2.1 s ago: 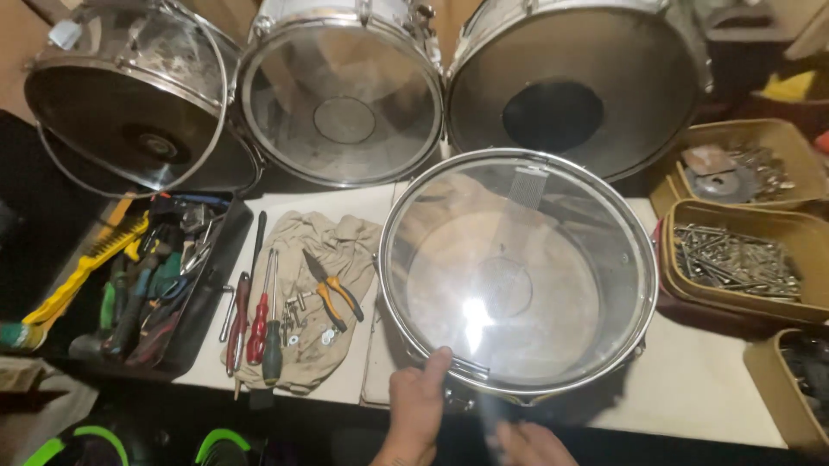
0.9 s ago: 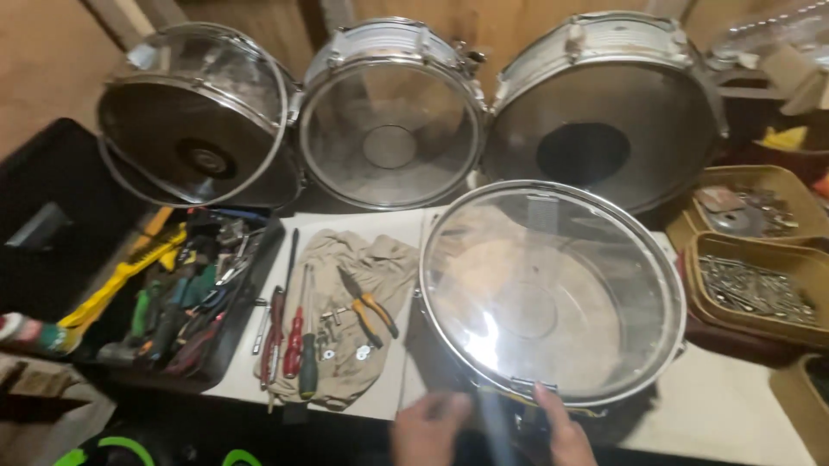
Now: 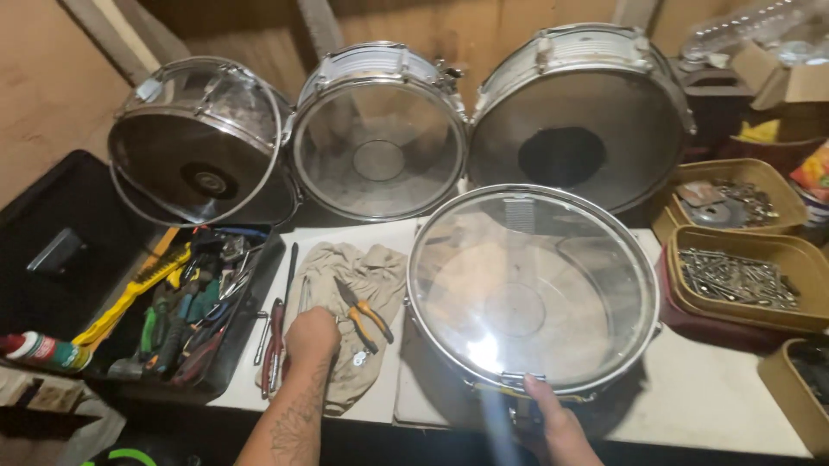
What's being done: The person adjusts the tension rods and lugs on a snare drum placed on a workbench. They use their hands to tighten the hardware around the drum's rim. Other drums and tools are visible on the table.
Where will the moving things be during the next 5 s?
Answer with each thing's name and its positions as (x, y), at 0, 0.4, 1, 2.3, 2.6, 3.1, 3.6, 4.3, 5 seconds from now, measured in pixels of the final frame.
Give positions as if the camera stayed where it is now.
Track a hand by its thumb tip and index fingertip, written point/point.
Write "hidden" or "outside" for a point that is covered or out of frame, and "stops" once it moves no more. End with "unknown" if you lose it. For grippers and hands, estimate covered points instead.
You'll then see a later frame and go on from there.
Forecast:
metal tension rod: hidden hidden (315, 324) (480, 380) (479, 380) (480, 378) (482, 380) (471, 385) (470, 384)
left hand: (323, 325)/(324, 324) (325, 335)/(324, 330) (319, 325)/(315, 318) (469, 391)/(481, 379) (458, 403)/(481, 381) (459, 402)/(484, 383) (465, 391)/(483, 386) (450, 402)/(440, 381) (474, 399)/(460, 382)

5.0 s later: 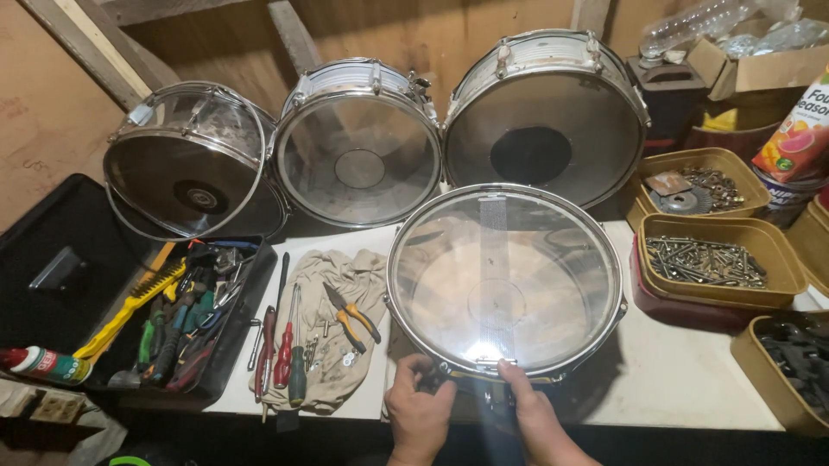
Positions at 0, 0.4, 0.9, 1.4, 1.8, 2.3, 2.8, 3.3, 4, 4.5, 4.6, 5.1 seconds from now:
left hand: (447, 383)/(433, 368) (439, 393)/(428, 369) (447, 380)/(446, 368) (440, 390)/(434, 371) (446, 383)/(428, 368) (445, 384)/(435, 376) (444, 383)/(435, 375) (443, 386)/(438, 380) (440, 384)/(436, 400) (442, 383)/(441, 399) (442, 384)/(439, 399) (449, 382)/(441, 374)

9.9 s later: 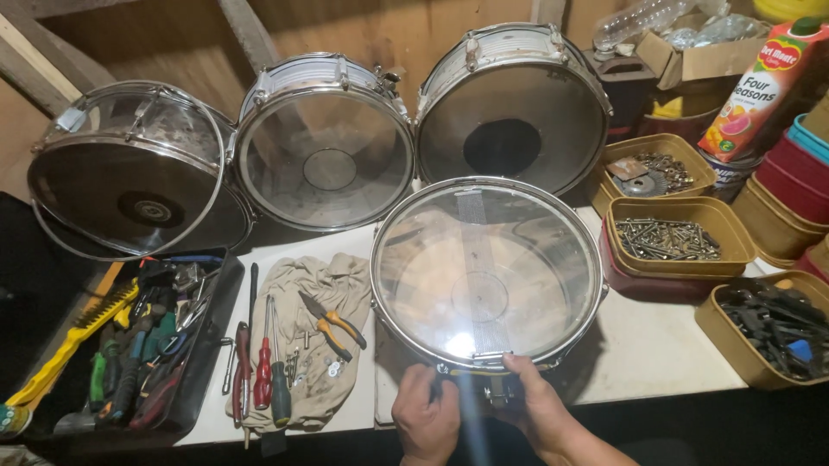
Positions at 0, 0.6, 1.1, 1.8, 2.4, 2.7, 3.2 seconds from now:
left hand: (440, 380)/(440, 383) (440, 381)/(438, 378) (440, 381)/(438, 376) (446, 380)/(436, 378) (439, 382)/(431, 386) (299, 364)/(299, 359) (289, 353)/(295, 351)

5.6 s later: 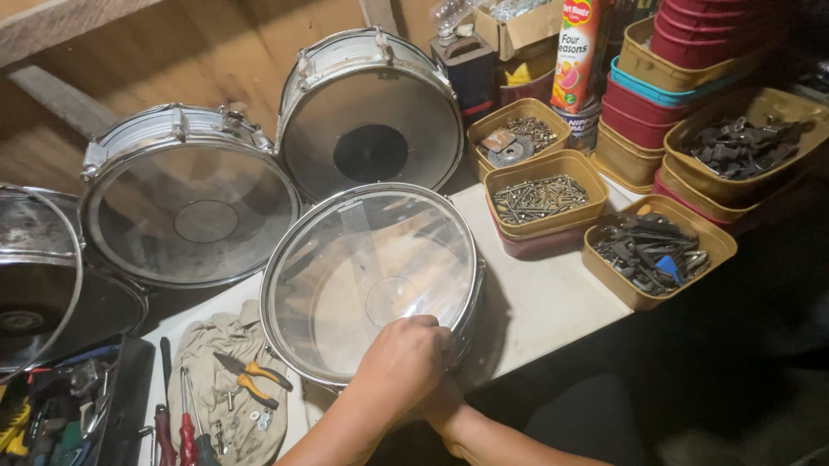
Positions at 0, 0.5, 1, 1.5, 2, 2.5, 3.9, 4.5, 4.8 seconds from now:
left hand: (445, 359)/(432, 364) (441, 356)/(435, 359) (433, 359)/(423, 356) (433, 360)/(440, 361) (373, 404)/(383, 417) (390, 370)/(410, 372) stops

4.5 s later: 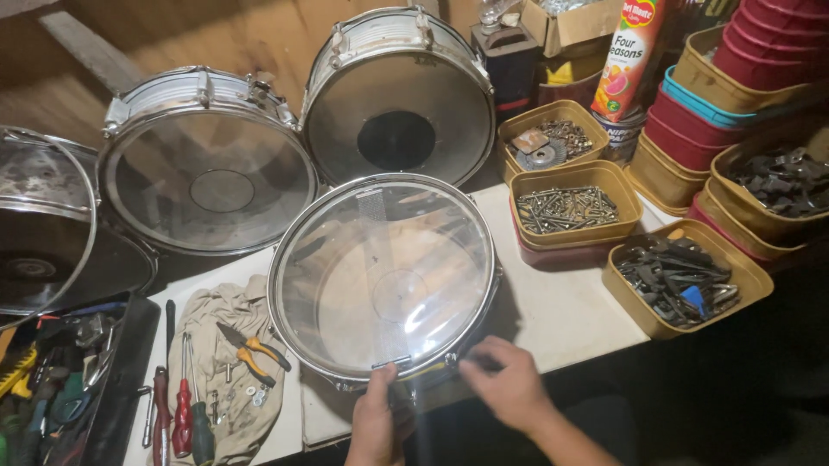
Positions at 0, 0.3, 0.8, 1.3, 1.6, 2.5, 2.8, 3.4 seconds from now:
left hand: (389, 365)/(406, 366) (390, 364)/(410, 365) (397, 367)/(412, 374) (397, 365)/(418, 378) (390, 355)/(410, 366) (390, 359)/(409, 357) stops
right hand: (468, 360)/(469, 360) (462, 309)/(483, 312) (472, 297)/(500, 322) (477, 303)/(507, 326) (478, 310)/(491, 328) (457, 370)/(461, 359) (449, 368)/(459, 361) (453, 367)/(465, 355)

